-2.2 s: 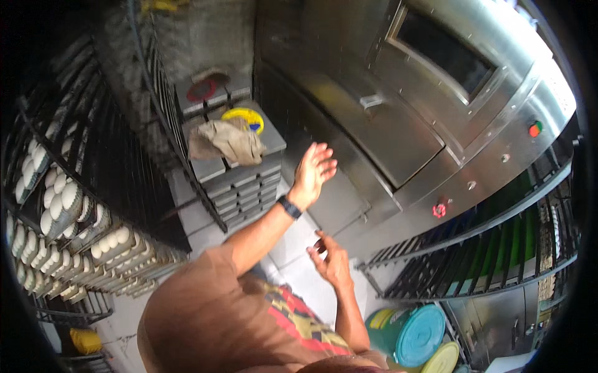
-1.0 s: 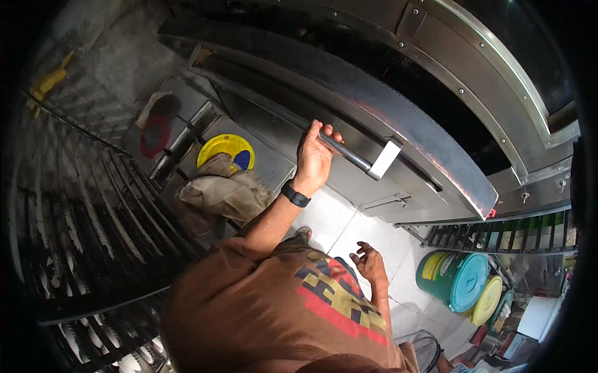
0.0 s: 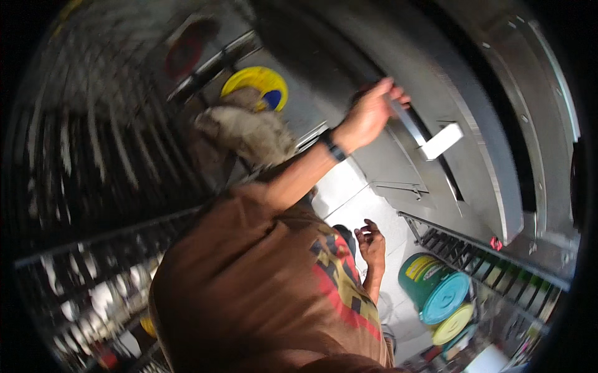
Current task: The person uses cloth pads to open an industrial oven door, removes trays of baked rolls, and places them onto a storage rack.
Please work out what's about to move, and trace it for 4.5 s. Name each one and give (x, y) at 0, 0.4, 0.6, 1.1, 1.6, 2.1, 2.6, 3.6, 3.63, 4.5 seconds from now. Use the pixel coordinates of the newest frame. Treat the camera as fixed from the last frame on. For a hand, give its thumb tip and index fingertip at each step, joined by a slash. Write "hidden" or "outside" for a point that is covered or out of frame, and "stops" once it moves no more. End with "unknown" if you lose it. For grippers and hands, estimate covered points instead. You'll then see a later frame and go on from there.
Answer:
steel oven door with handle: (420, 98) (436, 81) (441, 78) (435, 73) stops
beige cloth pad: (243, 131) (243, 131) (243, 131) (229, 134) (235, 126) (229, 124) (227, 87) (388, 238) (389, 238) (430, 256)
left hand: (385, 78)/(390, 88) (413, 43)/(420, 54) (425, 40)/(432, 51) (241, 113)/(227, 111) (251, 108)/(241, 101) (233, 132)/(223, 128) (235, 73)/(231, 67) (392, 237)/(390, 227) (392, 237)/(391, 228) (423, 276)/(425, 260)
right hand: (357, 231)/(365, 222) (365, 233)/(370, 221) (368, 234)/(371, 221) (345, 216)/(348, 203) (291, 152)/(301, 136) (274, 117)/(281, 119) (296, 104)/(302, 100) unknown

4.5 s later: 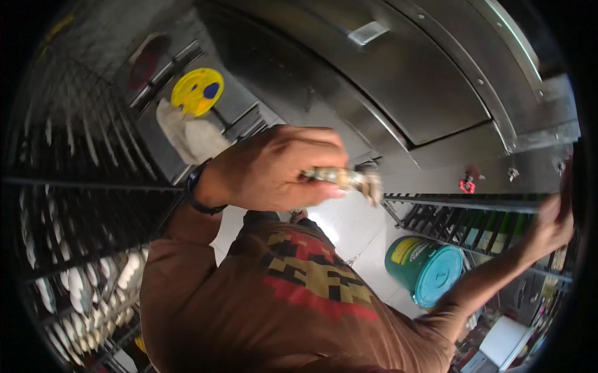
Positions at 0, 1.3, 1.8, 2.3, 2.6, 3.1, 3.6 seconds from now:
steel oven door with handle: (364, 51) (364, 51) (364, 51) (346, 37) (322, 39) (297, 84) (317, 82)
beige cloth pad: (348, 180) (210, 190) (203, 173) (277, 8) (272, 51) (262, 124) (274, 155)
yellow and black pot holder: (197, 91) (199, 91) (222, 67) (360, 219) (366, 256) (424, 264) hidden
left hand: (329, 193)/(326, 173) (206, 199)/(213, 196) (202, 176)/(203, 171) (330, 22)/outside (296, 50)/(283, 32) (267, 102)/(286, 99) (284, 148)/(284, 136)
right hand: (526, 164)/(560, 147) (194, 101)/(198, 84) (230, 69)/(229, 68) (380, 230)/(376, 207) (389, 264)/(389, 243) (435, 281)/(437, 260) unknown

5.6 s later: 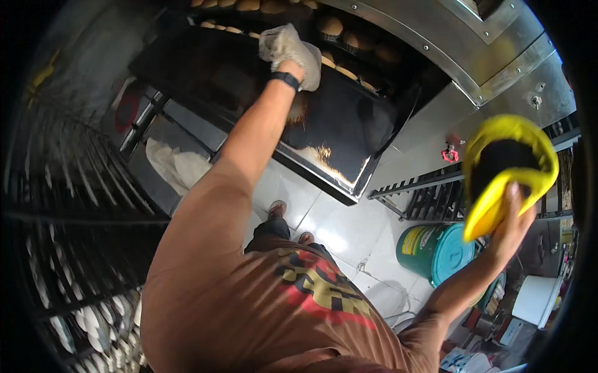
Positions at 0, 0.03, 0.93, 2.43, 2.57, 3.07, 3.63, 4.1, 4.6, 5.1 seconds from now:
beige cloth pad: (290, 51) (295, 48) (315, 40) (191, 284) (195, 305) (275, 320) (342, 277) (359, 253) (385, 219) (415, 194)
yellow and black pot holder: (507, 173) (483, 191) (365, 107) (334, 298) (338, 328) (358, 360) (388, 311) (405, 282) (407, 265) (383, 286)
metal tray of baked rolls: (332, 33) (324, 30) hidden (283, 256) (295, 297) (377, 319) (409, 263) (420, 232) (437, 201) (447, 191)
left hand: (310, 53)/(300, 46) (309, 51)/(300, 43) (320, 54)/(319, 52) (232, 282)/(208, 253) (231, 305)/(210, 280) (289, 319)/(294, 313) (351, 281)/(351, 282) (368, 254)/(368, 253) (394, 225)/(394, 217) (426, 197)/(425, 192)
right hand: (506, 190)/(507, 179) (492, 201)/(495, 189) (380, 102)/(366, 94) (352, 297)/(354, 280) (352, 327)/(354, 313) (368, 359)/(372, 350) (395, 310)/(396, 304) (411, 279)/(411, 274) (416, 267)/(412, 263) (391, 285)/(386, 283)

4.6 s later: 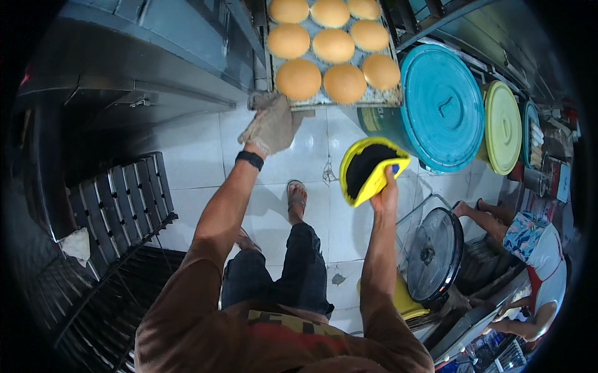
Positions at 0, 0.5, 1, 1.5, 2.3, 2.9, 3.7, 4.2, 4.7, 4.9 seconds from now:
beige cloth pad: (273, 123) (285, 52) (227, 276) (36, 275) hidden (14, 190) (82, 327) outside (237, 323) (250, 283)
yellow and black pot holder: (372, 169) (346, 218) (346, 192) (29, 246) hidden hidden (95, 313) outside (364, 332) (372, 285)
metal tray of baked rolls: (333, 33) (333, 0) outside stops
metal tray of baked rolls: hidden hidden (23, 114) (23, 114) (40, 77) hidden (27, 209) (137, 294) (319, 220) (336, 177)
left hand: (299, 122)/(290, 110) (312, 41)/(308, 34) (237, 276)/(235, 260) (33, 264)/(30, 258) (21, 122)/(24, 117) unknown
right hand: (389, 167)/(381, 159) (359, 213)/(351, 209) (375, 202)/(363, 173) (44, 258)/(24, 244) unknown

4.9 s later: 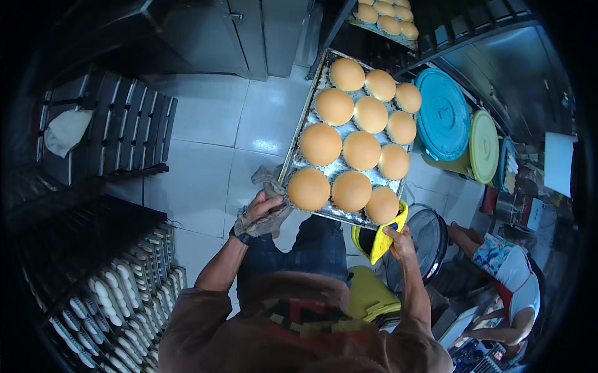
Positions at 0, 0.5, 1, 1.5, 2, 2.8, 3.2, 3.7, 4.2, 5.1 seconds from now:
beige cloth pad: (266, 205) (295, 144) (311, 105) (344, 55) (317, 157) (23, 137) hidden hidden (76, 8) (34, 114)
yellow and black pot holder: (381, 235) (390, 169) (388, 146) (386, 182) (377, 132) (116, 12) (116, 9) (122, 6) hidden (140, 7)
metal tray of baked rolls: (360, 135) (362, 99) (361, 64) (354, 48) hidden hidden hidden hidden hidden hidden
left hand: (278, 200)/(285, 197) (307, 139)/(311, 135) (324, 108)/(321, 96) (362, 53)/(356, 48) (321, 159)/(305, 141) (23, 130)/(29, 119) unknown
right hand: (384, 229)/(386, 222) (392, 165)/(392, 159) (389, 148)/(387, 148) (386, 184)/(385, 183) (377, 137)/(374, 134) (105, 29)/(111, 14) (113, 30)/(115, 6) (117, 5)/outside unknown

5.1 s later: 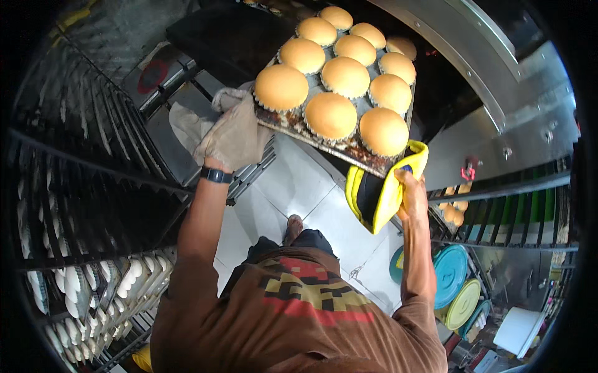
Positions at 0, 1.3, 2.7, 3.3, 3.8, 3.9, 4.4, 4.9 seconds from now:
beige cloth pad: (234, 131) (322, 309) (384, 253) (407, 232) (382, 231) (397, 226) (453, 190) (444, 194)
yellow and black pot holder: (385, 188) (389, 345) (401, 295) (375, 332) (396, 316) (429, 295) (489, 246) (486, 254)
metal tray of baked rolls: (343, 84) (404, 293) (430, 239) (443, 233) (441, 232) (441, 232) (441, 232) (436, 236)
tall metal tray rack: (505, 214) (505, 214) (505, 214) (505, 214) (505, 214) (505, 214) (489, 249) (489, 254)
left hand: (271, 124)/(262, 102) (326, 304)/(332, 306) (393, 254)/(396, 248) (420, 236)/(417, 228) (388, 223)/(389, 222) (403, 219)/(404, 216) (464, 188)/(459, 184) (455, 193)/(449, 188)
right hand: (397, 171)/(396, 166) (386, 343)/(388, 339) (404, 295)/(404, 292) (376, 331)/(376, 330) (400, 316)/(399, 314) (431, 297)/(430, 295) (494, 242)/(495, 238) (492, 251)/(493, 248)

